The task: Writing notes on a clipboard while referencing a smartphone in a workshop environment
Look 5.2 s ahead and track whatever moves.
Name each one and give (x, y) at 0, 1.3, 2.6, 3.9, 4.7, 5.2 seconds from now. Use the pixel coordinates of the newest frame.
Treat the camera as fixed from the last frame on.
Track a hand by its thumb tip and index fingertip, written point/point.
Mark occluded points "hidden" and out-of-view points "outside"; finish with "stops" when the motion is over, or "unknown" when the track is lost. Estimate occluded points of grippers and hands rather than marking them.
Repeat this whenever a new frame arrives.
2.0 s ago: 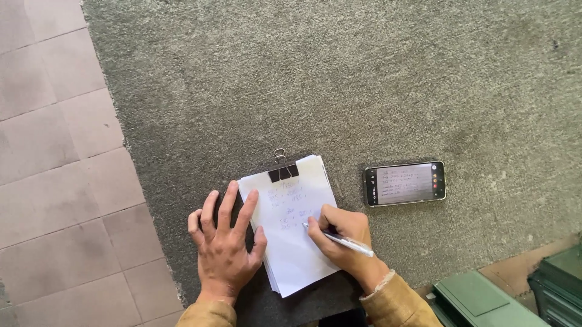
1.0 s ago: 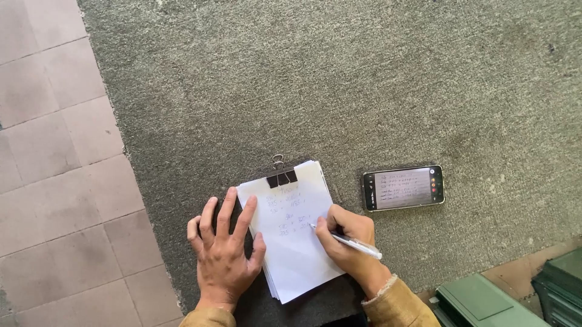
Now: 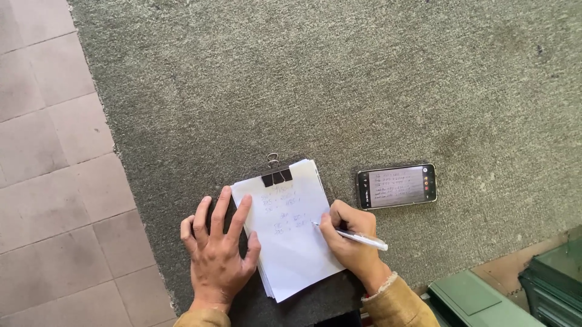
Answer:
white ballpoint pen: (355, 237) (317, 257) hidden (332, 251) (338, 251) (340, 252)
left hand: (252, 232)/(247, 197) (251, 233)/(247, 199) (245, 212)/(236, 183) (247, 235)/(241, 200) stops
right hand: (324, 214)/(343, 234) (286, 239)/(308, 252) (282, 229)/(302, 235) (303, 232)/(324, 247) (309, 227)/(330, 245) (310, 229)/(332, 248)

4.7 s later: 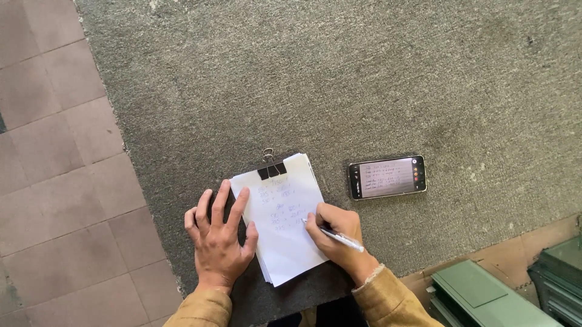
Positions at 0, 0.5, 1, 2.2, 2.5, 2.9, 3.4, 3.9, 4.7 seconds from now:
white ballpoint pen: (336, 236) (339, 237) (340, 237) (332, 251) (332, 252) (337, 249) (398, 270) (397, 259) (481, 167)
right hand: (309, 215)/(329, 231) (311, 217)/(331, 233) (312, 214)/(332, 232) (300, 234)/(321, 246) (301, 234)/(322, 248) (305, 231)/(325, 246) (388, 253)/(383, 278) (400, 242)/(387, 270) (478, 165)/(479, 166)

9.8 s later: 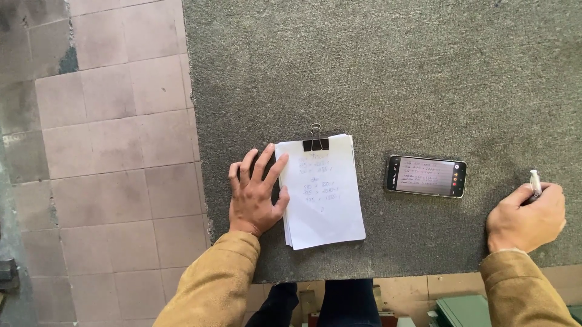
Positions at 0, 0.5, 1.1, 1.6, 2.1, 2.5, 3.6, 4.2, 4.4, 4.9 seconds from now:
white ballpoint pen: (536, 187) (535, 186) (532, 188) (535, 186) (535, 186) (534, 186) (461, 219) (457, 199) (441, 181) (324, 284)
smartphone in a clear case: (426, 176) (426, 176) (426, 176) (426, 176) (426, 176) (426, 176) (426, 176) (426, 176) (425, 176) (255, 314)
left hand: (284, 189)/(285, 156) (283, 188)/(286, 157) (283, 187)/(285, 157) (284, 188)/(286, 157) (283, 189)/(284, 156) (283, 188)/(285, 155) (278, 188)/(280, 158) (284, 192)/(279, 158) (299, 204)/(292, 171) (276, 282)/(260, 242)
right hand: (530, 188)/(536, 190) (528, 187)/(534, 191) (528, 187)/(527, 193) (530, 187)/(535, 190) (528, 187)/(535, 189) (529, 187)/(535, 189) (446, 198)/(465, 175) (428, 206)/(457, 154) (427, 200)/(437, 150) (296, 324)/(298, 271)

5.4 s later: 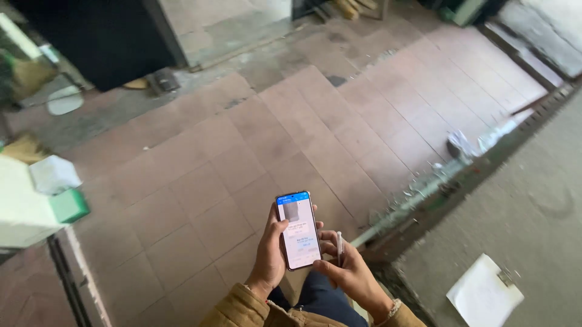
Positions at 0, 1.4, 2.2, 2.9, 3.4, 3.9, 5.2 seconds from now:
white ballpoint pen: (340, 249) outside outside outside hidden hidden hidden
smartphone in a clear case: (299, 231) outside outside hidden hidden hidden hidden
left hand: (288, 221)/(300, 200) outside outside unknown
right hand: (313, 260)/(311, 241) outside outside outside unknown

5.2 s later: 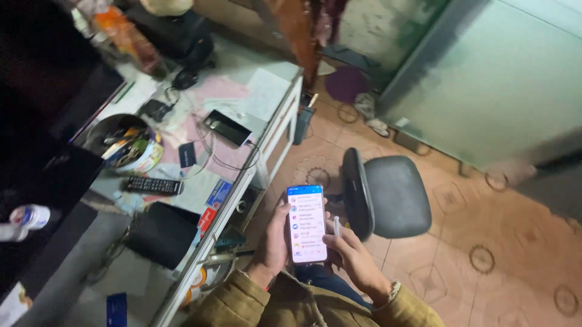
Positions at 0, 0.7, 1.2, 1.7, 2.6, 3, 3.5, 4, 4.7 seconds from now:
white ballpoint pen: (337, 231) (313, 211) (303, 217) (295, 220) (235, 233) (218, 214) (205, 205) (201, 222) hidden
smartphone in a clear case: (307, 223) (279, 209) (266, 216) (259, 218) (196, 235) (192, 240) (191, 239) (192, 263) (138, 313)
left hand: (291, 205)/(312, 193) (266, 202)/(276, 179) (253, 207)/(264, 184) (245, 214)/(256, 186) (179, 232)/(189, 207) (165, 240)/(196, 225) (160, 245)/(186, 221) (170, 277)/(179, 259) outside
right hand: (323, 236)/(310, 229) (303, 219)/(288, 207) (293, 223)/(279, 219) (279, 237)/(267, 225) (218, 254)/(217, 244) (202, 222)/(201, 229) (191, 216)/(199, 232) (195, 234)/(209, 240) (211, 181)/(212, 176)

